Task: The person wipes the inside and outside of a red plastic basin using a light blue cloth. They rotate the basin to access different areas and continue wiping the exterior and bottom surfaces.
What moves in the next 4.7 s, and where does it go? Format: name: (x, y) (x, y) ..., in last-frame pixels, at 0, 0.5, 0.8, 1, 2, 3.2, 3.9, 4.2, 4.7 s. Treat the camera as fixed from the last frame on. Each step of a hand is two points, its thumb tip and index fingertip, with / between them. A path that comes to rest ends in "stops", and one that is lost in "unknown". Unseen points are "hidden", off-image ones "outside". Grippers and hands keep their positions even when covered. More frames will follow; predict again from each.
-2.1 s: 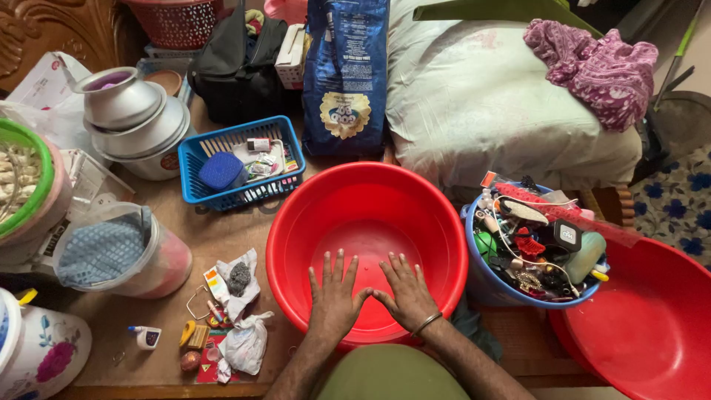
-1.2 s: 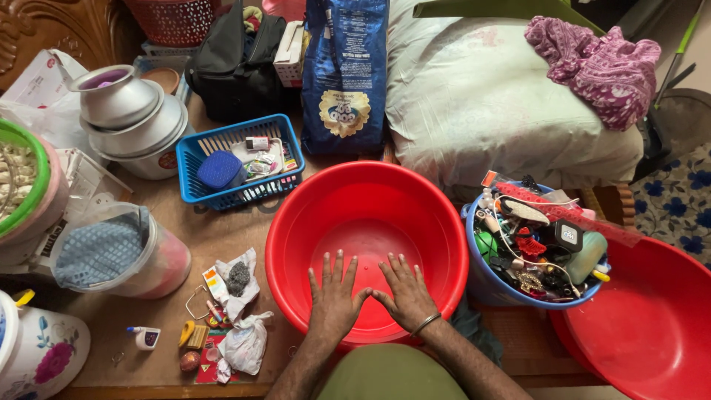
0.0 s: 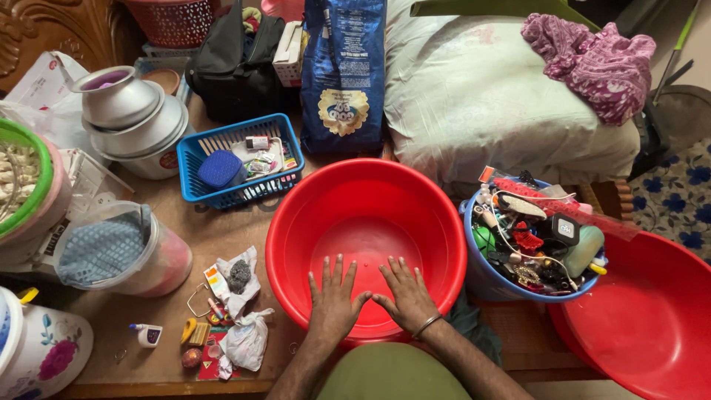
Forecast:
red plastic basin: (367, 248) (367, 248) (365, 254) (364, 261) (355, 260) (361, 252) (353, 249) (352, 258) (350, 261)
light blue cloth: (473, 326) (473, 326) (473, 326) (473, 326) (446, 365) (376, 263) (343, 297) (383, 321) (349, 347)
left hand: (370, 294)/(351, 263) (354, 314)/(335, 284) (354, 320)/(337, 301) (355, 332)/(340, 330) (338, 339)/(333, 337) (285, 257)/(272, 228) (280, 267)/(267, 234) (279, 271)/(267, 240) (276, 272)/(265, 241)
right hand: (373, 298)/(384, 266) (388, 313)/(398, 281) (389, 329)/(393, 302) (392, 341)/(397, 329) (445, 356)/(448, 339) (367, 247)/(386, 236) (313, 323)/(309, 307) (382, 278)/(387, 272) (315, 351)/(322, 350)

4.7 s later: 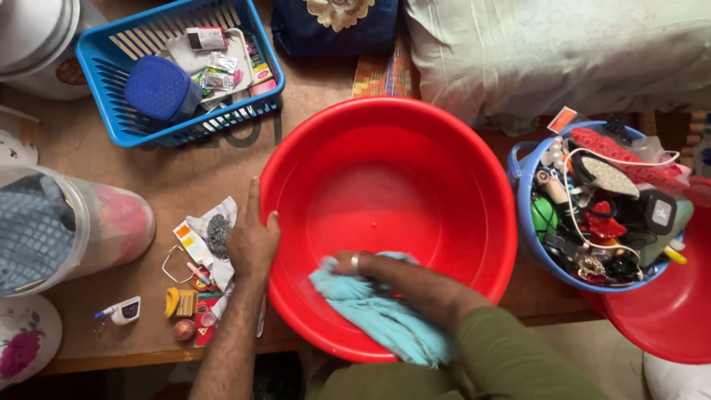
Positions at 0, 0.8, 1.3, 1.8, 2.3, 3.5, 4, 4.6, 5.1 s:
red plastic basin: (387, 228) (396, 222) (397, 227) (396, 223) (400, 223) (399, 220) (393, 216) (388, 205) (388, 201)
light blue cloth: (378, 311) (369, 274) (380, 286) (418, 281) (337, 271) (346, 151) (446, 250) (633, 353) (625, 379)
left hand: (275, 216)/(253, 177) (281, 218)/(261, 177) (281, 218)/(260, 175) (283, 215)/(261, 176) (283, 207)/(263, 176) (284, 198)/(270, 174) (279, 195)/(264, 170) (436, 332)/(432, 295) (450, 356)/(450, 284)
right hand: (324, 274)/(329, 266) (339, 194)/(351, 176) (331, 221)/(322, 217) (426, 237)/(428, 233) (324, 193)/(319, 188) (367, 145)/(362, 135) (455, 268)/(463, 255) (533, 309)/(514, 280) (546, 302)/(543, 276)

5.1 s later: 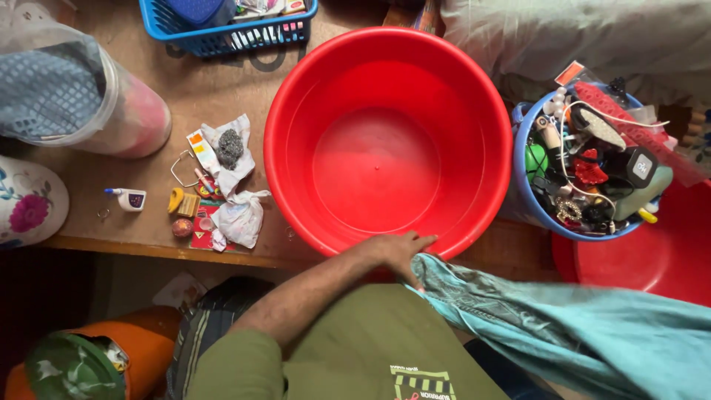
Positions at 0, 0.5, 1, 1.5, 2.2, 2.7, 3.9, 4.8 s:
red plastic basin: (388, 147) (384, 145) (380, 159) (354, 152) (381, 123) (360, 145) (372, 149) (358, 168)
light blue cloth: (578, 331) (668, 369) (487, 218) (405, 147) (375, 207) (421, 168) (390, 190) (420, 185)
left hand: (419, 294)/(432, 237) (413, 261)/(426, 239) (314, 159)/(308, 136) (292, 160)/(286, 152) (299, 137)/(290, 138) (283, 182)/(270, 180) (339, 79)/(340, 59) (324, 100)/(323, 78)
right hand: (518, 259)/(520, 240) (534, 267)/(540, 246) (498, 272)/(519, 230) (395, 66)/(403, 33) (333, 242)/(321, 222) (442, 84)/(449, 80) (346, 127)/(347, 85) (396, 96)/(394, 72)

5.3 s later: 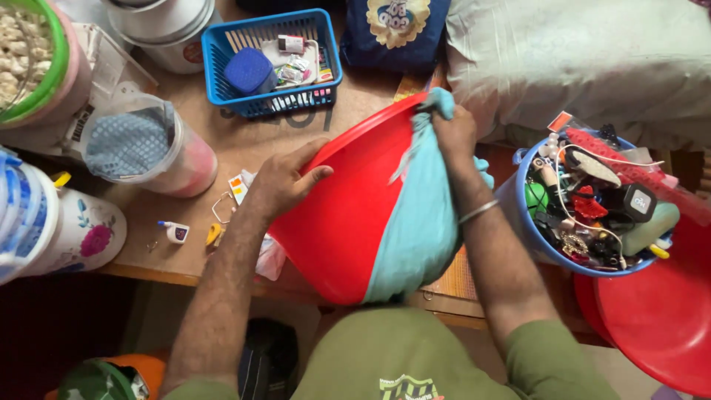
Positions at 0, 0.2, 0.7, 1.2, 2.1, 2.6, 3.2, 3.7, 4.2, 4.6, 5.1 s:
red plastic basin: (364, 202) (360, 201) (339, 196) (347, 212) (384, 197) (381, 210) (372, 212) (368, 210) (367, 217) (362, 212) (366, 175)
light blue cloth: (422, 211) (424, 213) (392, 206) (449, 238) (458, 197) (437, 223) (454, 184) (441, 193) (455, 211) (433, 215) (436, 191)
left hand: (330, 173)/(325, 141) (328, 167)/(323, 137) (294, 174)/(303, 145) (277, 186)/(284, 157) (339, 146)/(342, 143) (345, 153)/(325, 162) (335, 150)/(320, 158) (340, 151)/(316, 162) (322, 173)/(314, 142) (363, 139)/(357, 135) (325, 106)/(323, 109)
right hand: (434, 107)/(437, 107) (426, 107)/(437, 114) (380, 151)/(395, 140) (459, 180)/(464, 181) (397, 179)/(414, 151) (435, 169)/(444, 156) (379, 168)/(390, 156) (434, 145)/(443, 137) (454, 152)/(463, 141) (427, 166)/(435, 147) (422, 155)/(429, 145)

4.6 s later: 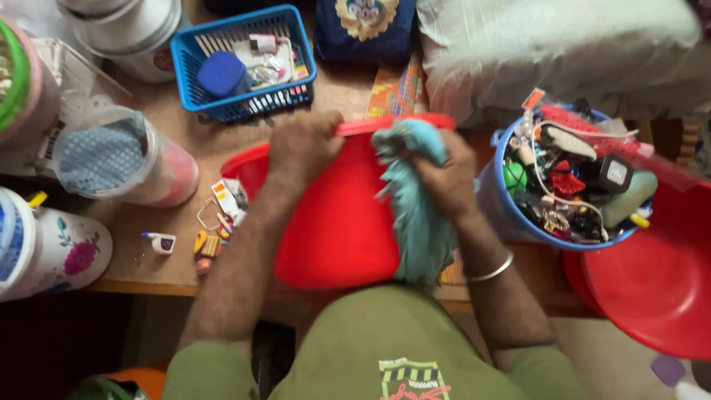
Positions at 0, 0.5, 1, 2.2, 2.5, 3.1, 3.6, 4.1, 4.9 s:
red plastic basin: (347, 202) (348, 165) (338, 159) (360, 127) (370, 127) (370, 131) (363, 135) (361, 143) (351, 145)
light blue cloth: (417, 200) (419, 175) (398, 176) (425, 174) (420, 150) (419, 171) (431, 203) (403, 175) (406, 187)
left hand: (341, 128)/(335, 124) (300, 97)/(298, 100) (297, 85)/(287, 93) (337, 54)/(332, 52) (364, 54)/(355, 55) (354, 58)/(347, 55) (337, 57)/(331, 56) (333, 71)/(322, 75) (309, 71)/(302, 76)
right hand: (407, 151)/(414, 130) (402, 139)/(408, 129) (385, 231)/(370, 207) (417, 174)/(415, 155) (373, 163)/(372, 141) (384, 175)/(391, 155) (435, 183)/(434, 169) (347, 187)/(353, 167) (375, 185)/(381, 167)

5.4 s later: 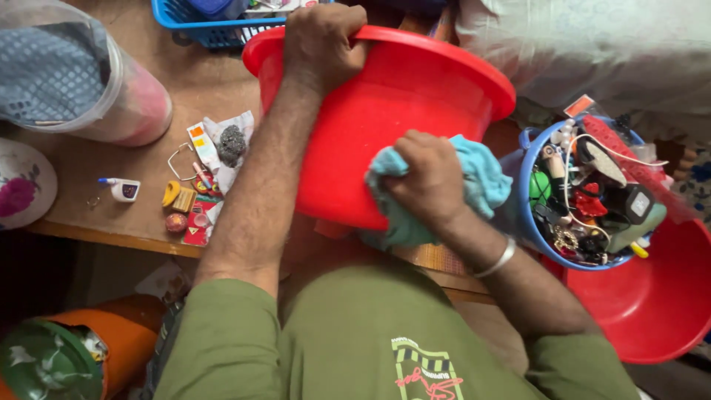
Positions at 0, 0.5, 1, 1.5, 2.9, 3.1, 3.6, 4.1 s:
red plastic basin: (383, 126) (368, 107) (365, 97) (374, 101) (377, 103) (374, 103) (369, 110) (368, 105)
light blue cloth: (435, 187) (443, 198) (437, 183) (436, 170) (452, 181) (457, 193) (439, 185) (445, 174)
left hand: (355, 30)/(346, 32) (315, 5)/(303, 20) outside/(306, 4) outside (419, 27)/outside (407, 26)/outside (402, 30)/(360, 6) (397, 25)/(351, 5)
right hand: (387, 174)/(402, 163) (446, 166)/(456, 162) (442, 149)/(446, 138) (396, 149)/(409, 132) (444, 143)/(452, 136) (451, 156)/(456, 149) (424, 148)/(436, 139) (420, 139)/(430, 127)

